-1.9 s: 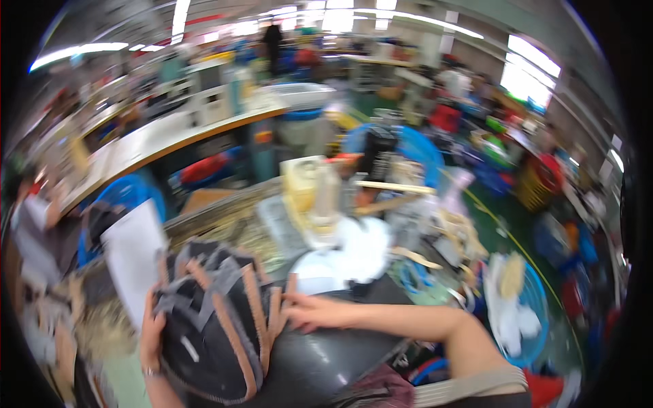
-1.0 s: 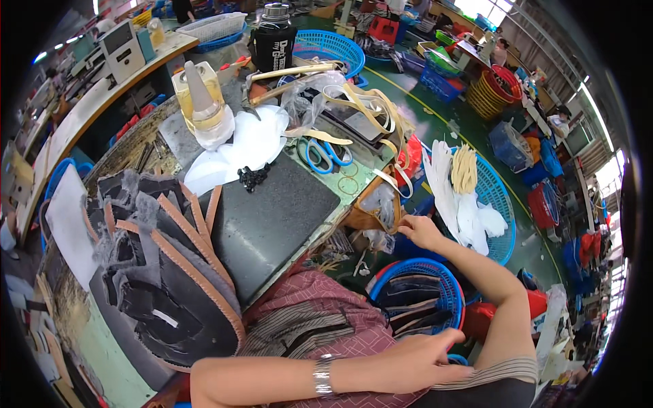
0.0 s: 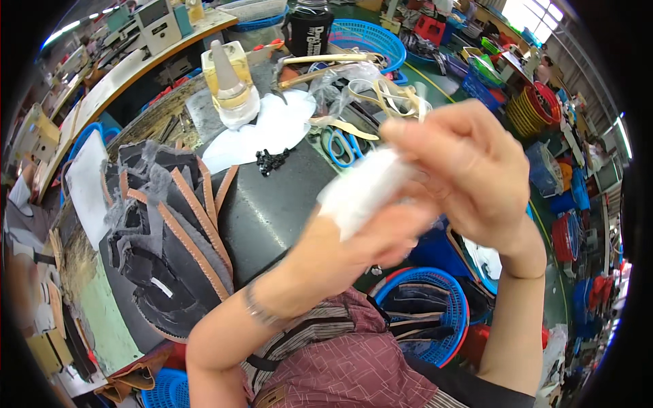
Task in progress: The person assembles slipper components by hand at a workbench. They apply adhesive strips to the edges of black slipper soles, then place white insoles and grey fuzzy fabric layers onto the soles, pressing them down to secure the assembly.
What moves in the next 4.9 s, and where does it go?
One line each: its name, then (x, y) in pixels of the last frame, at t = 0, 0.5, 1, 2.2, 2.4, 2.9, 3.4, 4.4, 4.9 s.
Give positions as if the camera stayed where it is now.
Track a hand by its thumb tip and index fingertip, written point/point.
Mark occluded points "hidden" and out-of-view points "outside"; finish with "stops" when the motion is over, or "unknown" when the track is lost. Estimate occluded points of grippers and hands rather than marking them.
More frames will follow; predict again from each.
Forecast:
white adhesive strip with tan backing: (372, 184) (279, 248) (310, 231) (358, 195) (310, 288) (208, 314) (160, 294) (138, 250) (120, 270)
left hand: (423, 213)/(420, 181) (122, 359)/(142, 363) (225, 397)/(220, 338) (347, 211)/(328, 173) (366, 303)/(381, 290) (253, 332)/(255, 316) (173, 307)/(158, 291) (153, 282)/(137, 281) (151, 279)/(143, 256)
right hand: (410, 168)/(388, 137) (379, 152)/(374, 133) (353, 210)/(348, 202) (358, 241)/(347, 221) (417, 186)/(393, 174) (244, 304)/(244, 289) (224, 293)/(207, 276) (178, 255)/(182, 249) (148, 269)/(151, 266)

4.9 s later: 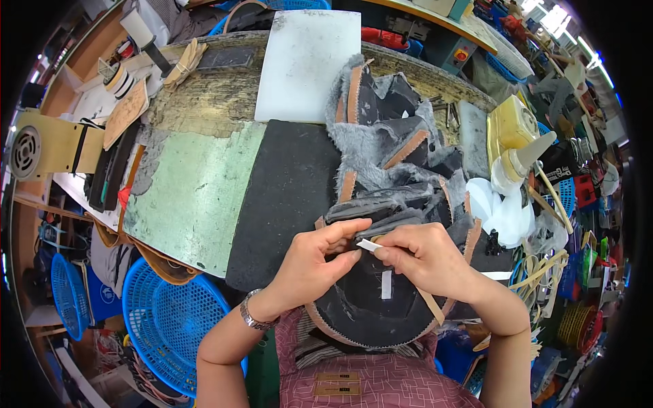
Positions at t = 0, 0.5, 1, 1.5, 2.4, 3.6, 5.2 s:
black slipper upper with tan trim: (386, 291) (389, 292) (393, 294) (393, 299) (234, 244) stops
black slipper upper with tan trim: hidden hidden hidden hidden (389, 361) (373, 327) (371, 321)
black slipper upper with tan trim: hidden hidden hidden hidden (403, 282) (403, 282) (384, 246)
white adhesive strip with tan backing: (375, 248) (407, 249) (440, 242) (490, 257) (457, 262) (410, 285) (384, 228)
left hand: (358, 255)/(365, 222) (376, 248)/(375, 223) (404, 241)/(411, 222) (389, 270)/(394, 261) (363, 341)/(379, 310) (383, 276)/(384, 261) (372, 230)/(379, 211)
right hand: (380, 255)/(378, 249) (431, 261)/(435, 252) (459, 253)/(472, 228) (485, 265)/(491, 266) (462, 237)/(459, 236) (424, 294)/(429, 283) (391, 235)/(388, 227)

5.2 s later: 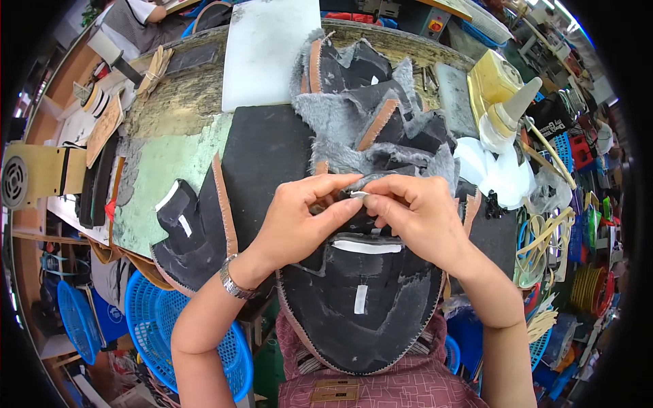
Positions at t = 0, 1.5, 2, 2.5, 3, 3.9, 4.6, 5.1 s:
black slipper upper with tan trim: (361, 304) (369, 317) (199, 228) (201, 213) (201, 213) (201, 213) (201, 213) hidden
black slipper upper with tan trim: (362, 216) (380, 255) (176, 214) (171, 222) stops
black slipper upper with tan trim: hidden (401, 198) (401, 198) (375, 300) (374, 301) (376, 299) (379, 310) (280, 319)
white adhesive strip with tan backing: (362, 197) (486, 191) (556, 252) (435, 242) (362, 255) (415, 254) (420, 244) (453, 334)
left hand: (349, 201)/(355, 180) (358, 263)/(345, 204) (195, 157)/(161, 117) (353, 255)/(331, 203) (359, 257)/(358, 230) (381, 254)/(381, 230) (401, 254)/(396, 247) (207, 265)/(205, 245)
right hand: (370, 203)/(366, 195) (496, 194)/(492, 196) (578, 260)/(574, 252) (436, 244)/(435, 243) (380, 259)/(374, 250) (439, 267)/(439, 260) (409, 290)/(420, 280) (455, 350)/(461, 342)

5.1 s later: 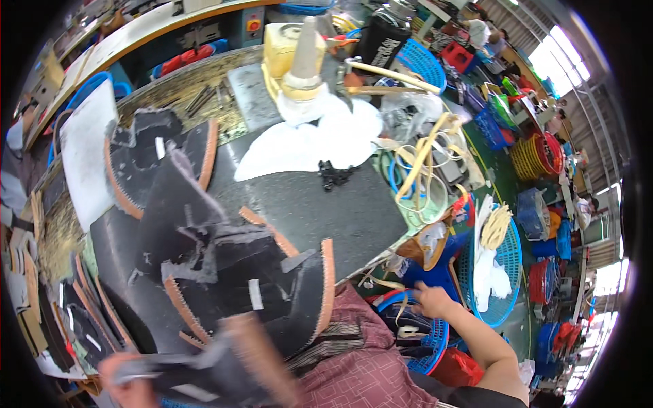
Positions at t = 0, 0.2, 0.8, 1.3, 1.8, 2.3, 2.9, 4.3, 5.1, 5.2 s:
black slipper upper with tan trim: (204, 377) (79, 349) (93, 332) stops
white adhesive strip with tan backing: (398, 296) (383, 296) (383, 296) (383, 296) (383, 296) hidden hidden hidden hidden hidden
white adhesive strip with tan backing: (423, 158) (423, 158) (446, 148) (423, 187) (408, 269) (395, 243) (389, 192) (393, 230) stops
left hand: (127, 362)/(118, 349) (47, 329)/(37, 312) (411, 237)/(403, 175) (426, 209)/(426, 202) (379, 377)/(377, 369) (348, 407)/(367, 400) (288, 378)/(312, 375) (276, 334)/(285, 332) (286, 336)/(277, 325) (287, 333)/(280, 326)
right hand: (412, 308)/(415, 296) (445, 204)/(448, 196) (470, 178)/(472, 165) (464, 213)/(467, 203) (441, 255)/(445, 250) (427, 234)/(435, 214) (531, 139)/(537, 147) (302, 333)/(292, 327) (296, 330)/(289, 326) (297, 331)/(291, 323)

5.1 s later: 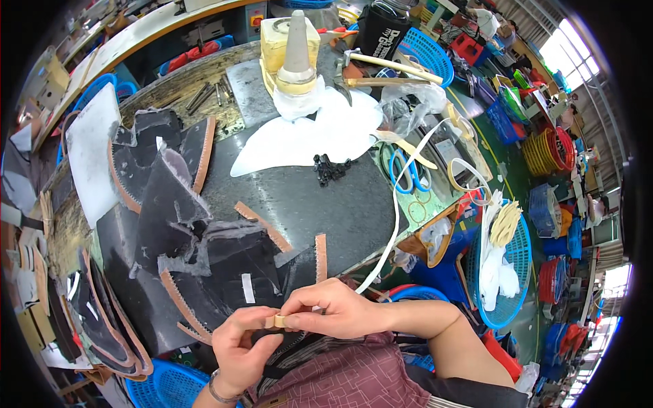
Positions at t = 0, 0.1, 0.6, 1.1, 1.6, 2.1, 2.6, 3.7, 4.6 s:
black slipper upper with tan trim: (245, 286) (245, 286) (245, 286) (245, 286) (245, 286) (255, 292) (274, 317) (277, 316) (267, 387)
white adhesive strip with tan backing: (395, 219) (397, 222) (401, 233) (407, 231) (410, 236) (373, 231) (364, 260) (329, 261) (318, 222)
left hand: (278, 329)/(270, 318) (281, 326)/(273, 319) (277, 329)/(280, 323) (278, 333)/(280, 332) (261, 329)/(273, 326) (212, 255)/(195, 237) (242, 296)/(225, 267) (254, 277)/(246, 266) outside
right hand: (288, 324)/(282, 320) (289, 325)/(284, 316) (304, 328)/(298, 320) (310, 342)/(296, 336) (320, 323)/(298, 313) (312, 292)/(297, 285) (276, 305)/(265, 301) (308, 270)/(310, 250) (217, 280)/(208, 276)

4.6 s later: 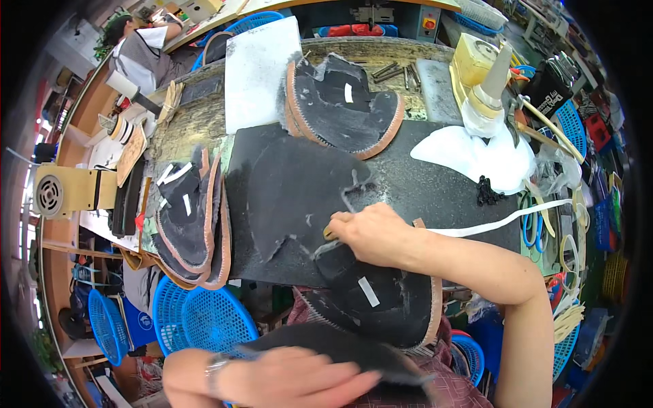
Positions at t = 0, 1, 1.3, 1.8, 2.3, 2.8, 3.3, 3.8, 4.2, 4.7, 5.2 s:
black slipper upper with tan trim: (342, 359) (181, 248) stops
black slipper upper with tan trim: (372, 296) (364, 310) (368, 328) (380, 299) (380, 299) (377, 302) (376, 298) (381, 300) (370, 296) (358, 283) (358, 283)
black slipper upper with tan trim: (344, 105) (344, 105) (344, 105) (344, 105) (344, 105) (344, 105) (344, 105) (344, 105) (344, 105) (350, 112) (353, 298)
white adhesive strip with tan backing: (464, 231) (515, 244) (493, 221) (444, 253) (503, 222) (463, 257) (409, 249) (438, 237) (480, 240) (525, 198) (500, 235)
left hand: (347, 397)/(360, 384) (359, 256)/(360, 242) (368, 320)/(373, 303) (373, 268)/(369, 213) (369, 266)/(371, 239) (359, 254)/(365, 238) (364, 238)/(365, 232) (398, 240)/(393, 230) (383, 231)/(383, 224) (342, 66)/(333, 59) (349, 248)/(350, 225)
right hand: (347, 240)/(339, 232) (506, 268)/(511, 262) (489, 243)/(495, 238) (438, 268)/(441, 262) (489, 240)/(486, 242) (372, 247)/(366, 245) (420, 258)/(422, 252) (447, 238)/(457, 220) (406, 272)/(409, 264) (516, 248)/(522, 250) (418, 234)/(408, 229)

